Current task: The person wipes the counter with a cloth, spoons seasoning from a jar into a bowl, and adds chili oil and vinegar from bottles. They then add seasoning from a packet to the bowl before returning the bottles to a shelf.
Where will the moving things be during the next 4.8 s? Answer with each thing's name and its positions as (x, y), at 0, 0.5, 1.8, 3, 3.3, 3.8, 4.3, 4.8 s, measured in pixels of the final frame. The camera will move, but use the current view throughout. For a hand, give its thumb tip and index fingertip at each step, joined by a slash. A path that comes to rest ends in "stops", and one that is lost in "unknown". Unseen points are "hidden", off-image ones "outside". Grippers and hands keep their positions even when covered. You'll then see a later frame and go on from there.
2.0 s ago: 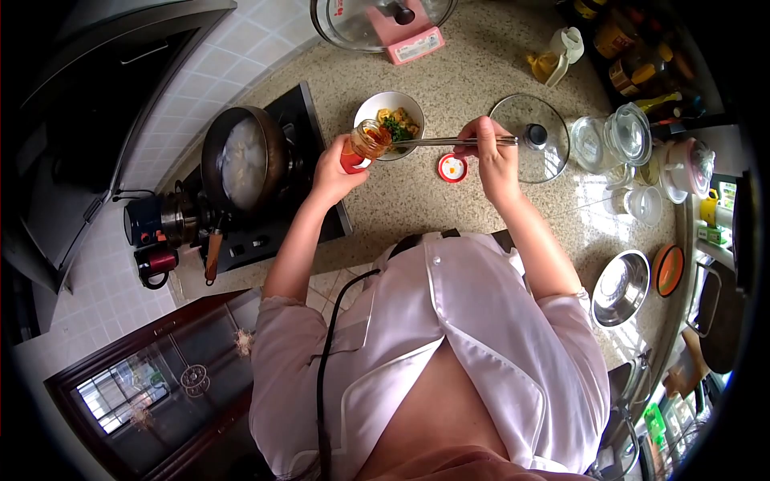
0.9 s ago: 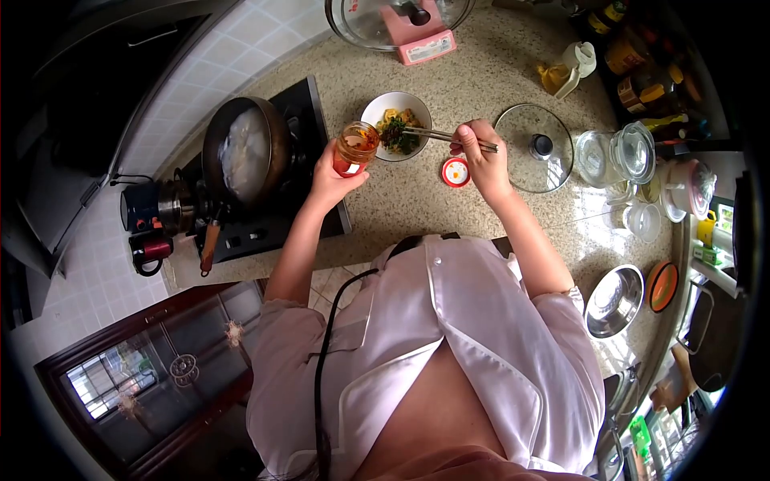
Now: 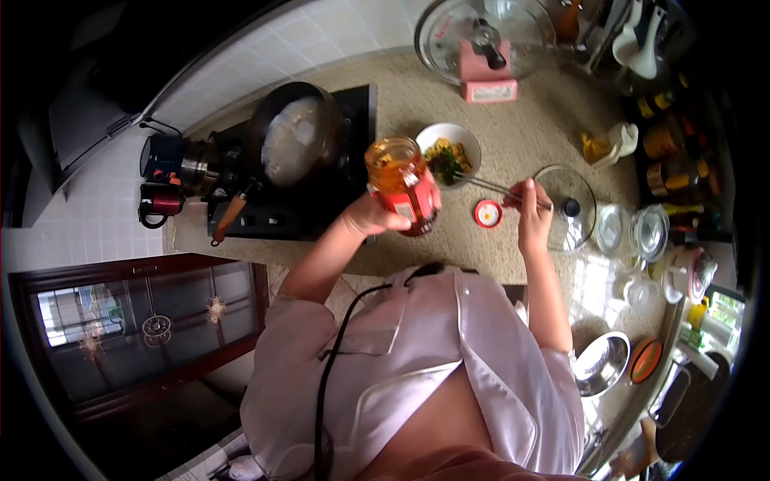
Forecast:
glass chili sauce jar with red label: (402, 186) (440, 302) (371, 199) (310, 269) (299, 281) (298, 271) (305, 263) (316, 257)
pair of metal chopsticks: (500, 190) (508, 189) (520, 188) (288, 129) (279, 132) (270, 136) (266, 130) (309, 98)
left hand: (408, 227)/(430, 179) (394, 357)/(477, 342) (357, 244)/(407, 198) (326, 293)/(326, 258) (313, 300)/(308, 270) (309, 292)/(304, 261) (318, 288)/(312, 255) (334, 285)/(329, 251)
right hand: (530, 181)/(513, 192) (543, 182)/(527, 192) (566, 186)/(547, 191) (282, 117)/(294, 119) (276, 126)/(284, 123) (263, 135)/(266, 134) (257, 123)/(264, 122) (306, 74)/(310, 84)

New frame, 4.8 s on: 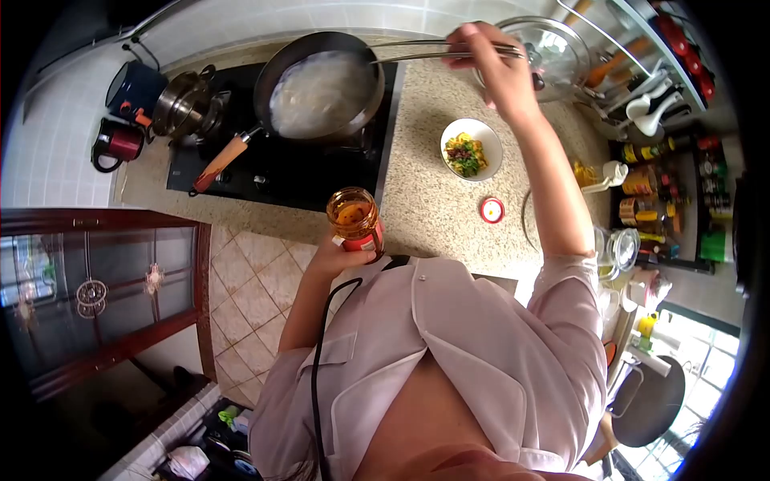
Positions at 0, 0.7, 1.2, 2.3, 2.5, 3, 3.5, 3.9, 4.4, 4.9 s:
glass chili sauce jar with red label: (356, 222) (455, 216) (458, 211) (472, 197) (473, 200) (471, 201) (476, 208) (476, 216) (480, 215) (492, 209)
red jar lid: (491, 210) (491, 210) (491, 210) (513, 202) (514, 202) (519, 195) (511, 195) (501, 201) (509, 202) (516, 199)
pair of metal chopsticks: (445, 49) (513, 200) (526, 250) (531, 203) (533, 200) (534, 194) (536, 188) (526, 193) (536, 194) (548, 198)
left hand: (376, 257)/(374, 217) (463, 252)/(472, 216) (460, 248)/(481, 206) (471, 231)/(480, 193) (471, 235)/(482, 196) (470, 233)/(481, 207) (472, 239)/(485, 203) (469, 245)/(489, 215) (471, 235)/(490, 215) (487, 239)/(502, 210)
right hand: (465, 28)/(447, 37) (518, 213)/(526, 205) (483, 231)/(505, 199) (517, 221)/(531, 170) (519, 223)/(528, 171) (528, 216)/(528, 172) (521, 215)/(515, 171) (518, 220)/(500, 178) (525, 223)/(510, 182) (522, 225)/(519, 181)

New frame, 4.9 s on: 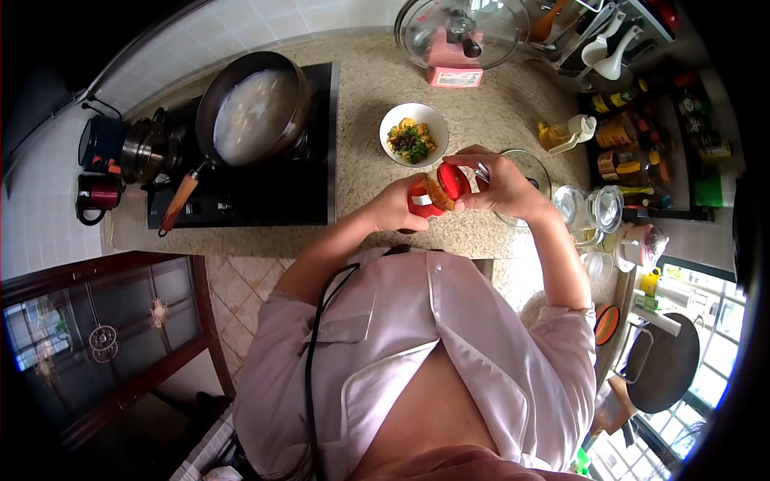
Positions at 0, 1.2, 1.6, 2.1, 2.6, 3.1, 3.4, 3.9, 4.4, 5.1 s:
glass chili sauce jar with red label: (431, 196) (487, 272) (463, 341) (465, 399) (513, 393) (540, 372) (547, 360) (536, 368) (523, 386) (539, 378)
red jar lid: (452, 182) (502, 252) (482, 327) (483, 391) (528, 393) (551, 377) (553, 371) (552, 367) (519, 397) (558, 373)
pair of metal chopsticks: (485, 174) (516, 335) (490, 374) (490, 380) (513, 424) (522, 415) (532, 418) (526, 417) (535, 417) (536, 420)
crumpled white tissue: hidden (546, 369) (521, 348) (500, 362) (536, 409) (543, 399) (551, 402) (552, 400) (548, 403) (554, 405)
left hand: (428, 229)/(443, 195) (467, 296)/(498, 274) (443, 361)/(471, 342) (446, 414)/(470, 399) (494, 406)/(518, 393) (526, 377)/(553, 367) (534, 357)/(562, 354) (520, 379)/(539, 372) (512, 386)/(538, 384) (522, 390)/(539, 383)
right hand: (457, 210)/(449, 161) (506, 327)/(514, 310) (505, 342)/(509, 344) (499, 360)/(499, 357) (529, 405)/(530, 405) (542, 395)/(538, 395) (546, 398)/(546, 397) (551, 403)/(554, 396) (545, 399)/(544, 392) (552, 405)/(556, 400)

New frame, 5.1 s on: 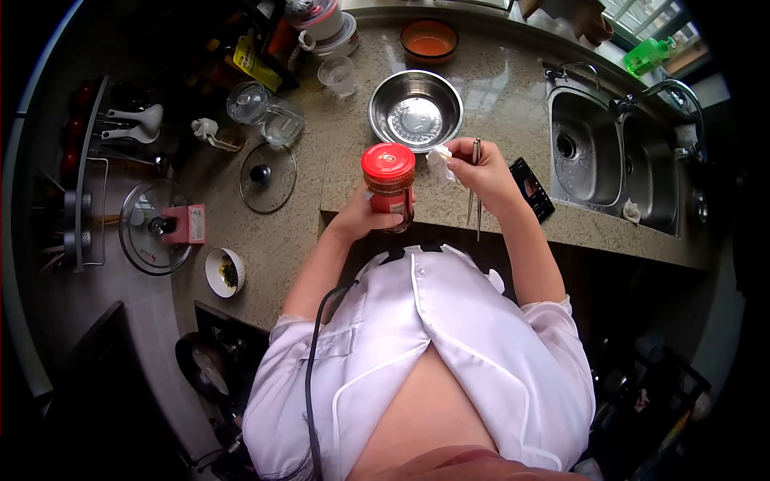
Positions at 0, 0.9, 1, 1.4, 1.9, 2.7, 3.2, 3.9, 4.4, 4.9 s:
glass chili sauce jar with red label: (390, 195) (373, 191) (366, 198) (358, 212) (362, 230) (329, 255) (260, 282) (209, 251) (134, 55) (160, 10)
red jar lid: (389, 161) (371, 163) (362, 171) (349, 187) (352, 206) (308, 233) (243, 273) (179, 245) (126, 36) hidden
pair of metal chopsticks: (474, 189) (481, 213) (480, 216) (488, 204) (493, 203) (321, 216) (247, 244) (192, 195) hidden hidden
crumpled white tissue: (440, 162) (443, 178) (441, 184) (440, 190) (440, 197) (440, 197) hidden hidden hidden hidden
left hand: (401, 223)/(409, 187) (391, 209)/(375, 182) (386, 217)/(370, 191) (380, 231)/(365, 204) (385, 246)/(368, 218) (337, 281)/(334, 244) (281, 304)/(274, 271) (232, 262)/(190, 239) (236, 257)/(232, 248) (238, 251)/(235, 244)
right hand: (444, 164)/(438, 157) (448, 181)/(446, 178) (441, 187)/(442, 189) (447, 185)/(454, 183) (443, 186)/(455, 182) (310, 269)/(292, 210) (248, 310)/(222, 274) (190, 268)/(176, 235) (120, 57)/(133, 21) (147, 12)/outside

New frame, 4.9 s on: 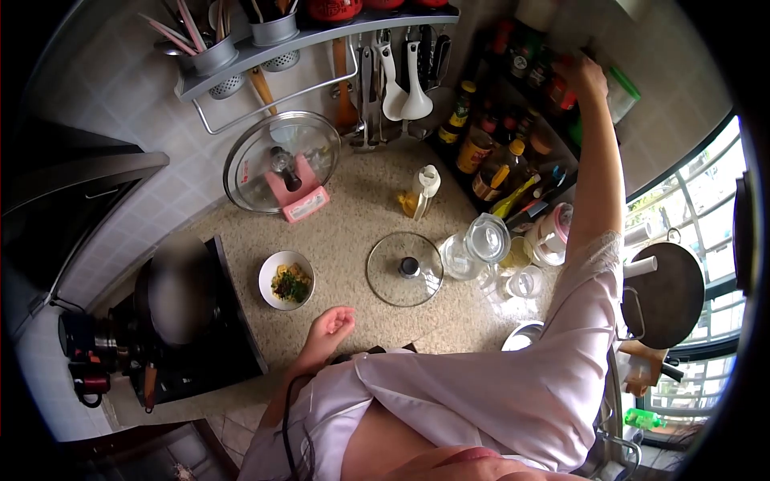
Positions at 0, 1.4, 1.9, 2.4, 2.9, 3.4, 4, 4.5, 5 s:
pair of metal chopsticks: hidden (563, 125) (358, 350) (361, 367) (390, 353) (386, 331) (353, 326) (334, 306) (333, 293)
white bowl of chopped seasonings: (286, 280) (286, 280) (286, 280) (285, 279) (278, 299) (270, 316) stops
left hand: (352, 325)/(353, 312) (360, 330)/(364, 319) (340, 356)/(348, 352) (284, 308)/(290, 311) (273, 323)/(279, 324) (277, 352)/(281, 361) (348, 314)/(384, 319) (349, 305)/(366, 304) (350, 300)/(363, 305)
right hand: (554, 65)/(571, 56) (510, 78)/(524, 82) (335, 356)/(335, 350) (343, 369)/(340, 365) (374, 357)/(372, 351) (361, 334)/(374, 328) (357, 358)/(358, 342) (439, 265)/(434, 256) (493, 119)/(499, 103)

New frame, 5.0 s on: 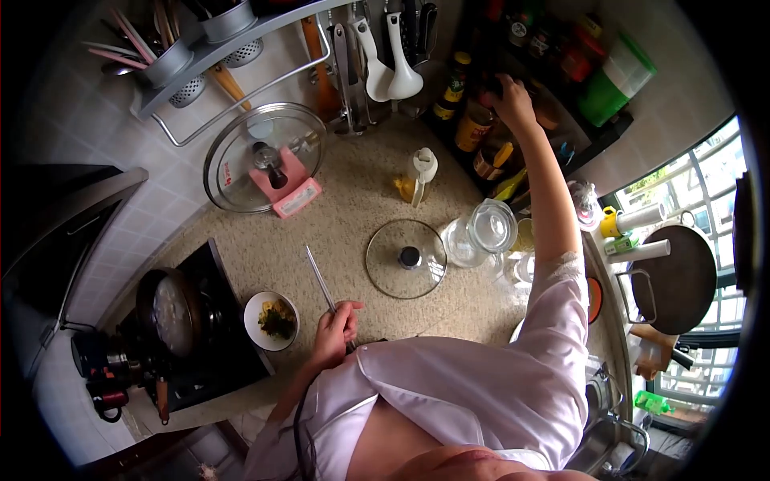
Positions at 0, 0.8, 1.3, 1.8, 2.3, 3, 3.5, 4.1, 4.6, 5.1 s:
red-capped bottle with orange-yellow label: (475, 123) (449, 122) (428, 129) stops
dark jug with yellow cap and handle: (496, 155) (496, 155) (496, 155) (496, 155) (498, 152) (473, 177) (461, 190) stops
right hand: (492, 94)/(498, 75) (454, 89)/(467, 76) (424, 108)/(439, 91) (483, 85)/(488, 75) (503, 118)/(515, 112) (479, 151)/(483, 142) (463, 164)/(475, 156) (476, 87)/(483, 70) (470, 81)/(479, 65) (479, 71)/(490, 66)

